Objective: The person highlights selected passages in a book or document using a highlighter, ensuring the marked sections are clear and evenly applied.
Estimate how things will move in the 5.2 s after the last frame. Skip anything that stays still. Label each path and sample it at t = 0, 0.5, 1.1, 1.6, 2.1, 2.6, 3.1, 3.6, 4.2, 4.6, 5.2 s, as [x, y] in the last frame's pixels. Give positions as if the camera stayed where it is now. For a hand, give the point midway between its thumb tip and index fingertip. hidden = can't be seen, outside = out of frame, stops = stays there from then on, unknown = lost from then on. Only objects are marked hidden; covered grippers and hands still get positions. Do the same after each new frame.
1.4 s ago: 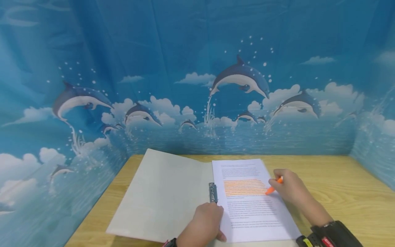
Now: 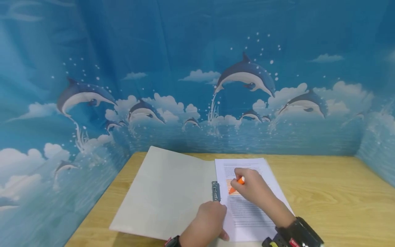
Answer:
orange highlighter: [236, 186] [237, 188] [236, 189] [239, 188] [243, 188] [251, 188] [257, 188] [266, 188] [275, 188] [280, 188] [280, 188]
right hand: [237, 183] [237, 186] [236, 187] [240, 186] [244, 185] [251, 185] [258, 184] [265, 184] [274, 184] [279, 184] [279, 184]

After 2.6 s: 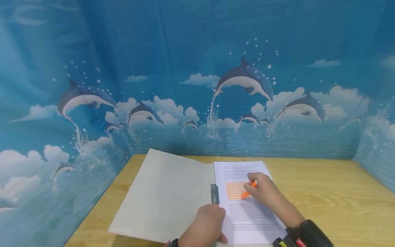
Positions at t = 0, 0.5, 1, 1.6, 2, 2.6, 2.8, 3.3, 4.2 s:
orange highlighter: [249, 190] [256, 190] [264, 190] [273, 190] [279, 190] [279, 190] [277, 190] [246, 190] [237, 192]
right hand: [250, 187] [256, 187] [264, 187] [272, 187] [278, 186] [277, 186] [275, 187] [244, 188] [237, 190]

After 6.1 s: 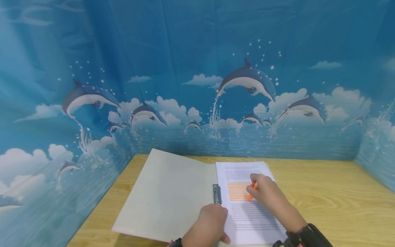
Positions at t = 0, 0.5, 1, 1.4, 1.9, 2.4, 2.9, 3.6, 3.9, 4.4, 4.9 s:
orange highlighter: [253, 191] [258, 183] [259, 182] [259, 183] [258, 184] [260, 184] [272, 185] [271, 184] [266, 184] [246, 191] [237, 194]
open beige clip folder with printed pages: [204, 198] [204, 198] [198, 195] [198, 193] stops
left hand: [223, 233] [225, 233] [218, 226] [216, 225] [218, 231] [216, 227] stops
right hand: [252, 189] [257, 181] [256, 180] [255, 181] [255, 182] [257, 182] [268, 185] [268, 183] [262, 184] [245, 189] [237, 192]

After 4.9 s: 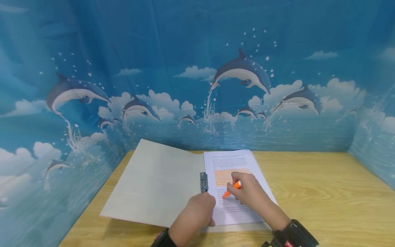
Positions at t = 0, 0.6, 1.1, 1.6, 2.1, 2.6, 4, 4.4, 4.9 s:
orange highlighter: [232, 189] [233, 190] [238, 191] [244, 189] [251, 189] [257, 188] [263, 188] [246, 184] [229, 193]
right hand: [232, 187] [236, 189] [240, 188] [245, 186] [251, 186] [257, 184] [260, 184] [246, 182] [229, 191]

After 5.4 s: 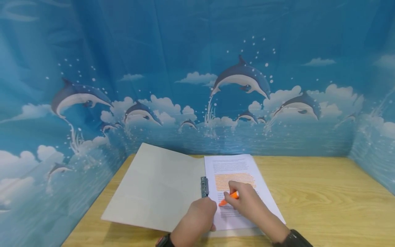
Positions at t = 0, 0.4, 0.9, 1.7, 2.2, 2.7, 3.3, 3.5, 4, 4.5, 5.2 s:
orange highlighter: [229, 199] [230, 199] [235, 198] [246, 195] [251, 195] [255, 195] [261, 197] [261, 197] [238, 195] [230, 198] [231, 199]
right hand: [228, 196] [232, 197] [237, 196] [247, 191] [251, 191] [253, 191] [257, 190] [258, 190] [237, 192] [229, 196] [234, 197]

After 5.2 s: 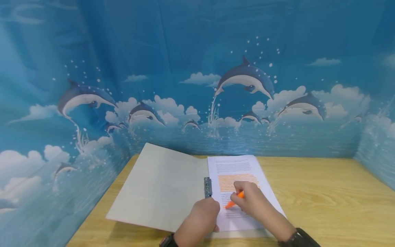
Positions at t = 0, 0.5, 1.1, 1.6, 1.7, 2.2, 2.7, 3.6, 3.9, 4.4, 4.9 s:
orange highlighter: [235, 200] [242, 200] [255, 199] [267, 198] [269, 198] [278, 198] [268, 195] [232, 201] [233, 202] [236, 201] [243, 201]
right hand: [237, 198] [245, 196] [257, 195] [268, 195] [270, 195] [279, 194] [267, 194] [234, 199] [235, 199] [238, 198] [246, 197]

